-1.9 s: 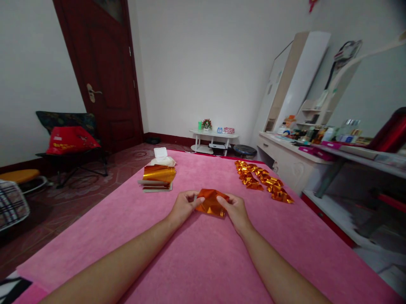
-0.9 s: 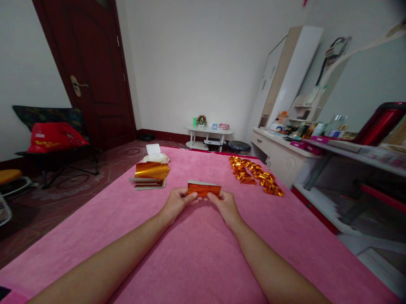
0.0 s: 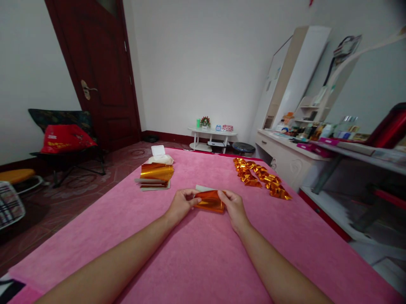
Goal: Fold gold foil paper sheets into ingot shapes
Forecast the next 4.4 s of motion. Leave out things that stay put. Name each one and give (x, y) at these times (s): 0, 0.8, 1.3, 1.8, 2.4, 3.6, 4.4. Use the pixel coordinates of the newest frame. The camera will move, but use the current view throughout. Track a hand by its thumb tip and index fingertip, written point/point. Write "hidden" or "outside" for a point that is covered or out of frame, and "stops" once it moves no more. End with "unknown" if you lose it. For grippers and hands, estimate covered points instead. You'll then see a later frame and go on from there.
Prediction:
left hand: (205, 199)/(204, 198) (199, 191)/(200, 193) (200, 192)/(199, 196) (197, 191)/(195, 195) (200, 192)/(197, 194) (199, 192)/(195, 193) (201, 196)/(196, 189)
right hand: (220, 191)/(215, 192) (220, 193)/(221, 195) (221, 191)/(225, 190) (218, 194)/(222, 187) (221, 192)/(221, 191) (222, 192)/(225, 187) (220, 193)/(224, 188)

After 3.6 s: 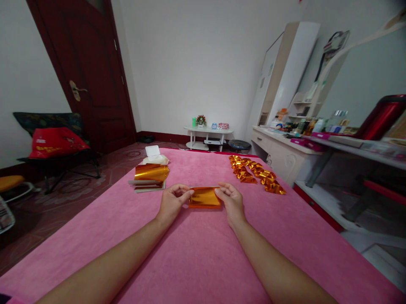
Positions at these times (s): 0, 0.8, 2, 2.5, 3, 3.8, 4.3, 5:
gold foil paper sheet: (205, 198) (206, 201) (207, 202) (207, 203) (207, 202) (205, 207) stops
left hand: (194, 191)/(190, 192) (196, 195)/(191, 188) (196, 197)/(194, 189) (196, 197)/(193, 189) (196, 196)/(193, 188) (193, 204)/(197, 196) (199, 207)/(208, 211) (203, 216)/(207, 207)
right hand: (217, 190)/(220, 185) (216, 191)/(219, 186) (216, 190)/(220, 185) (216, 190)/(219, 185) (215, 190)/(216, 189) (213, 198)/(213, 191) (214, 200)/(210, 201) (221, 204)/(220, 193)

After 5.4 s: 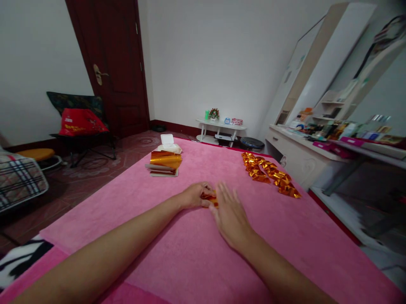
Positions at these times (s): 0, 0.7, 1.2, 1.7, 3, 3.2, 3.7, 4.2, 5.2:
gold foil paper sheet: (211, 198) (217, 200) (215, 199) (221, 194) (216, 196) (222, 195) (215, 197) (219, 199) (220, 198)
left hand: (215, 208)/(217, 203) (212, 211)/(218, 200) (199, 198)/(214, 200) (210, 216)/(218, 217) (207, 211)/(217, 212) (207, 211)/(216, 213) (204, 206)/(211, 209) (208, 208)/(220, 198) (213, 215)/(222, 216)
right hand: (216, 207)/(216, 186) (222, 228)/(225, 203) (230, 207)/(225, 208) (210, 227)/(215, 196) (209, 203)/(214, 187) (210, 211)/(209, 190) (216, 205)/(214, 190) (223, 201)/(221, 188) (223, 190)/(221, 185)

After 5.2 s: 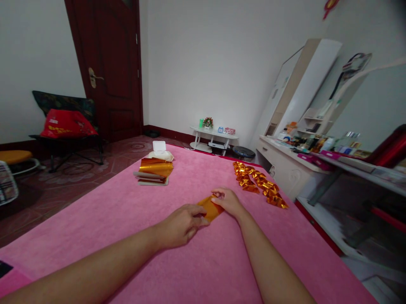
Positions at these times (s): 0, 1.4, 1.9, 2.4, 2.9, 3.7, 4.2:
gold foil paper sheet: (210, 208) (199, 195) (196, 196) (198, 197) (199, 195) (198, 194) (201, 194)
right hand: (213, 199)/(211, 194) (178, 212)/(183, 188) (196, 190)/(194, 182) (202, 190)/(199, 183) (206, 190)/(202, 183) (208, 202)/(200, 199) (215, 203)/(204, 199)

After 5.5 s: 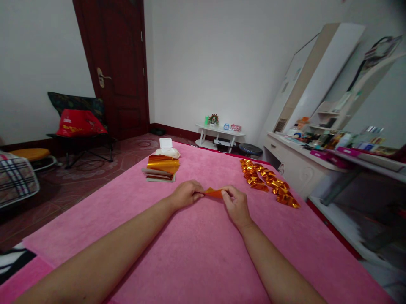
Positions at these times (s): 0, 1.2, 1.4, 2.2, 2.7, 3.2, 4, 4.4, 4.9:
gold foil paper sheet: (214, 193) (211, 212) (217, 205) (206, 192) (216, 186) (214, 184) (212, 193) (212, 190) (212, 190)
left hand: (204, 196)/(208, 196) (205, 196)/(206, 199) (199, 188)/(198, 192) (206, 183)/(197, 191) (204, 189)/(206, 178) (207, 185)/(206, 187) (202, 201)/(211, 200) (206, 194)/(203, 197) (206, 196)/(202, 193)
right hand: (224, 192)/(219, 192) (218, 199)/(216, 201) (225, 194)/(225, 197) (225, 194)/(223, 183) (228, 189)/(228, 195) (226, 192)/(230, 176) (223, 203)/(216, 201) (222, 194)/(220, 199) (219, 193)/(222, 196)

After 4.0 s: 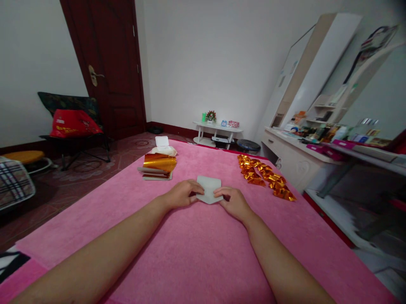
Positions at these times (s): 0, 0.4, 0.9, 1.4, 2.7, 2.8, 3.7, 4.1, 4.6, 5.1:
gold foil paper sheet: (209, 189) (209, 186) (209, 186) (213, 177) stops
left hand: (199, 198)/(208, 196) (203, 191)/(200, 193) (203, 193)/(199, 190) (206, 184)/(202, 185) (206, 182)/(203, 185) (205, 182)/(203, 184) (203, 179)/(202, 184) (204, 180)/(201, 184) stops
right hand: (220, 198)/(213, 197) (219, 190)/(217, 194) (216, 189)/(220, 192) (221, 183)/(220, 187) (221, 184)/(224, 186) (222, 183)/(223, 185) (224, 183)/(226, 185) (224, 183)/(226, 186) (224, 183)/(227, 186) (224, 183)/(229, 184)

